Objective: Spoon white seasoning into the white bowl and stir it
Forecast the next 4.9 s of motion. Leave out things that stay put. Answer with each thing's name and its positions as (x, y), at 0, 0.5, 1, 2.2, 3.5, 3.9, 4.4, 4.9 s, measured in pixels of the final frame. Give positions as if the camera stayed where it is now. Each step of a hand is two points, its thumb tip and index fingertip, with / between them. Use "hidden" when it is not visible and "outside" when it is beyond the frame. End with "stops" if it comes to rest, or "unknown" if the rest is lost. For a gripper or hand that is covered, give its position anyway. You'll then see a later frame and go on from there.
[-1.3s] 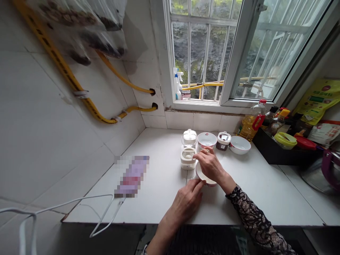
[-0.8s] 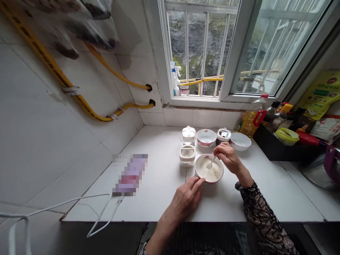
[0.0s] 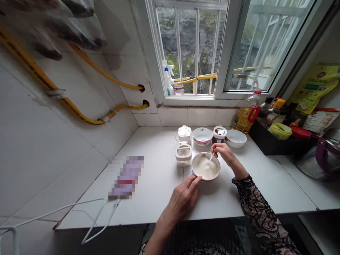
small white plastic spoon: (211, 158) (198, 148) (192, 147) (209, 159) (191, 146) (203, 157) (205, 161) (208, 160)
right hand: (214, 151)/(212, 153) (205, 145)/(202, 146) (203, 145)/(198, 146) (214, 151)/(211, 154) (200, 146)/(195, 147) (208, 151)/(205, 155) (209, 154)/(206, 157) (210, 154)/(208, 157)

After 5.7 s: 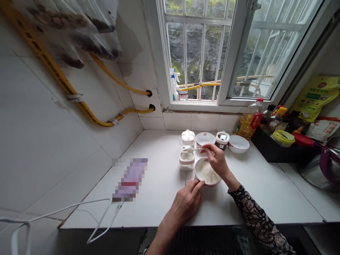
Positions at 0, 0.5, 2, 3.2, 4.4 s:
small white plastic spoon: (196, 149) (203, 156) (202, 152) (209, 167) (199, 153)
right hand: (204, 149)/(201, 149) (211, 151)/(207, 153) (209, 147)/(207, 149) (211, 161)/(210, 165) (208, 151)/(203, 154)

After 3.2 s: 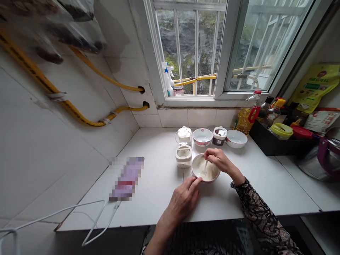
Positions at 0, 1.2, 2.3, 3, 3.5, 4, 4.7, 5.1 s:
small white plastic spoon: (206, 164) (195, 150) (209, 164) (209, 160) (203, 154) (189, 149) (206, 166) (208, 160)
right hand: (208, 157)/(207, 161) (204, 148)/(199, 150) (210, 157)/(209, 162) (213, 154)/(210, 156) (210, 148)/(208, 149) (196, 152)/(190, 153) (208, 159)/(206, 163) (212, 152)/(210, 154)

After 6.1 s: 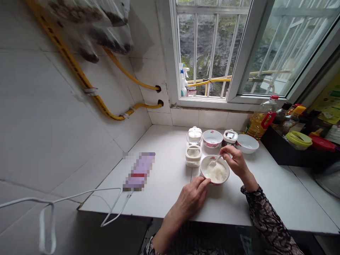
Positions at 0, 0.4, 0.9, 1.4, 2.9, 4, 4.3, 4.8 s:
small white plastic spoon: (217, 159) (214, 169) (219, 164) (220, 162) (205, 146) (217, 166) (218, 163) (209, 151)
right hand: (223, 153)/(220, 156) (217, 163)/(215, 168) (224, 157)/(221, 159) (225, 155)/(222, 158) (215, 145)/(212, 145) (220, 159)/(218, 163) (222, 157)/(219, 159) (217, 147)/(216, 148)

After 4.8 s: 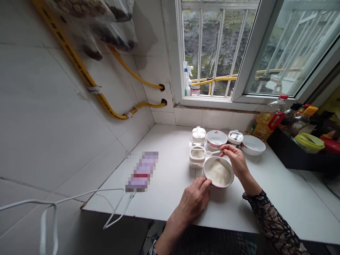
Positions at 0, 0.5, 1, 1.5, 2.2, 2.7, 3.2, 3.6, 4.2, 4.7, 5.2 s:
small white plastic spoon: (214, 152) (208, 151) (216, 171) (222, 165) (221, 165) (207, 149) (217, 153) (220, 169) (222, 166) (218, 157) (203, 156)
right hand: (223, 149)/(221, 149) (219, 151)/(215, 152) (218, 164)/(215, 170) (227, 159)/(223, 162) (228, 158)/(225, 159) (217, 150)/(213, 150) (227, 149)/(225, 149) (223, 163)/(221, 167) (228, 158)/(226, 160) (226, 154)/(225, 153) (213, 156)/(208, 159)

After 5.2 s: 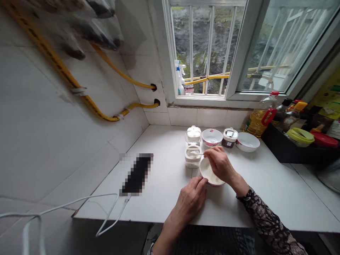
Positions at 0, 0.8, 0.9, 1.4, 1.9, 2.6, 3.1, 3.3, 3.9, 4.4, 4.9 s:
small white plastic spoon: (198, 155) (213, 156) (215, 156) (216, 161) (216, 167) (216, 172) (218, 165) (218, 163) (199, 157) (215, 157) (212, 171)
left hand: (200, 188)/(209, 180) (139, 169)/(133, 160) (135, 168)/(128, 160) (162, 174)/(162, 168) (208, 190)/(211, 180) (204, 191)/(212, 181) stops
right hand: (208, 155)/(203, 158) (223, 151)/(220, 152) (223, 151)/(221, 152) (223, 154)/(220, 156) (220, 160)/(218, 164) (219, 165)/(218, 171) (223, 157)/(221, 159) (224, 156)/(222, 158) (207, 157)/(203, 160) (222, 151)/(221, 153) (216, 163)/(213, 169)

